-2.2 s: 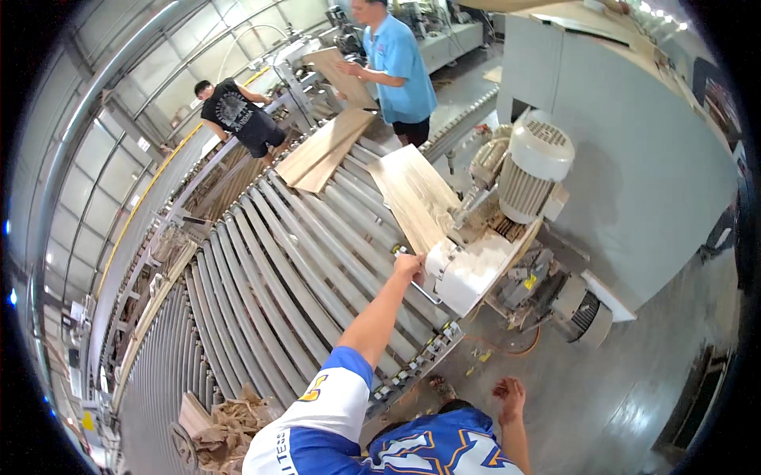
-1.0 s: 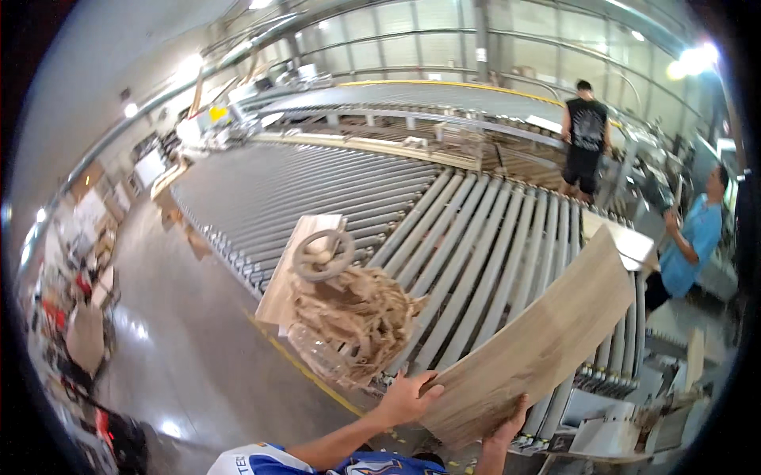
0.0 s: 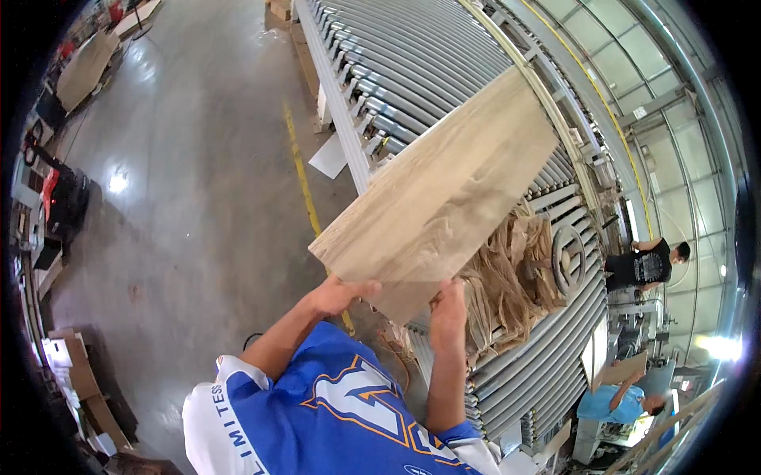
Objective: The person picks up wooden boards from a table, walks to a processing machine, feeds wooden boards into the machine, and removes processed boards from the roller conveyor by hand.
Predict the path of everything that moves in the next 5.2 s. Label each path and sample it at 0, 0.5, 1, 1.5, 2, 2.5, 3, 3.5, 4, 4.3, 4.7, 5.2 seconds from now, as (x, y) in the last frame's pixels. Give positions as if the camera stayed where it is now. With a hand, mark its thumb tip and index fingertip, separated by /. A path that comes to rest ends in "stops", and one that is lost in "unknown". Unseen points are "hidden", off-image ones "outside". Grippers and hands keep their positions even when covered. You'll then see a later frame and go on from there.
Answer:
light wood-grain board: (442, 196) (427, 199) (469, 178) (466, 167) (517, 185) stops
light wood-grain board: hidden hidden (545, 428) (545, 428) (545, 428) (545, 428) (545, 428) (545, 428) (547, 431) (542, 430) (537, 420) (527, 422)
left hand: (380, 284)/(381, 261) (385, 246)/(387, 239) (408, 208)/(410, 206) (391, 194)/(394, 203) (381, 287)/(381, 296) (416, 345)/(411, 345) (468, 378)/(463, 375) (511, 413)/(506, 410) (515, 419)/(509, 415) (514, 412)/(515, 407) (514, 385)/(512, 377) (495, 380)/(482, 378)
right hand: (446, 282)/(438, 272) (415, 338)/(403, 336) (414, 352)/(405, 347) (433, 367)/(426, 364) (489, 400)/(485, 396) (493, 428)/(491, 427) (500, 424)/(499, 421) (477, 439)/(476, 435) (453, 463)/(450, 458) (464, 456)/(462, 451) (467, 445)/(465, 441) (476, 428)/(469, 424)

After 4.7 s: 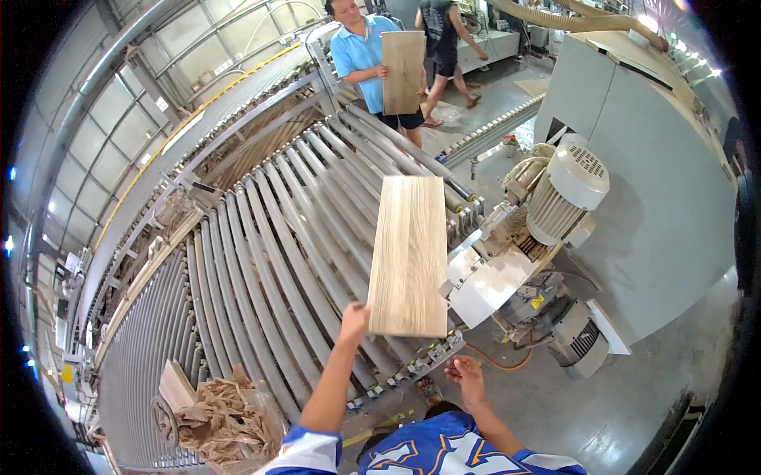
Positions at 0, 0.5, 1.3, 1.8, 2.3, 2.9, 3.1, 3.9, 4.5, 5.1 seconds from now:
light wood-grain board: (410, 254) (395, 307) (312, 360) (228, 430) (178, 470) outside outside outside (199, 444) (189, 429)
left hand: (370, 304)/(366, 301) (352, 358)/(357, 368) (305, 434)/(315, 420) outside/(250, 465) outside outside outside outside outside/(252, 473) (230, 456)/(236, 450)
right hand: (459, 358)/(455, 357) (434, 345)/(438, 345) (378, 375)/(393, 354) (298, 438)/(312, 405) outside/(229, 470) outside outside/(230, 472) outside/(263, 469) (329, 456)/(334, 454) (366, 437)/(369, 437)

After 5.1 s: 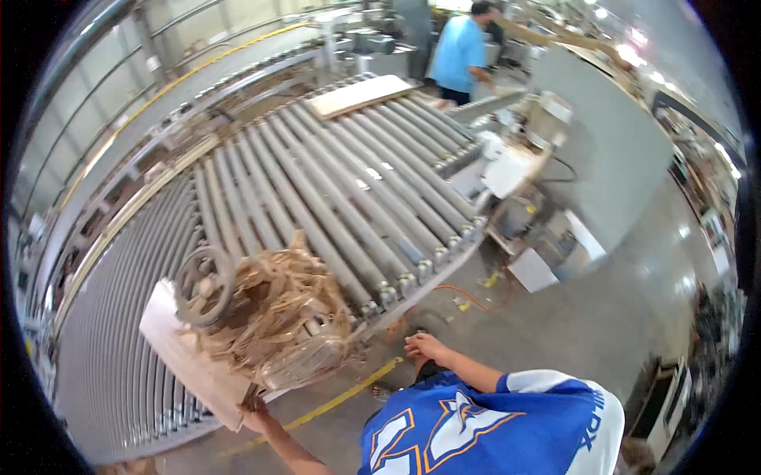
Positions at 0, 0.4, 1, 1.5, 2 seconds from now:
left hand: (239, 397)/(244, 392) (287, 408)/(296, 401) (373, 429)/(372, 429) (440, 450)/(445, 450) outside
right hand: (409, 335)/(408, 339) (402, 327)/(402, 326) (407, 350)/(402, 349) (370, 382)/(369, 379) (344, 474)/(339, 471)

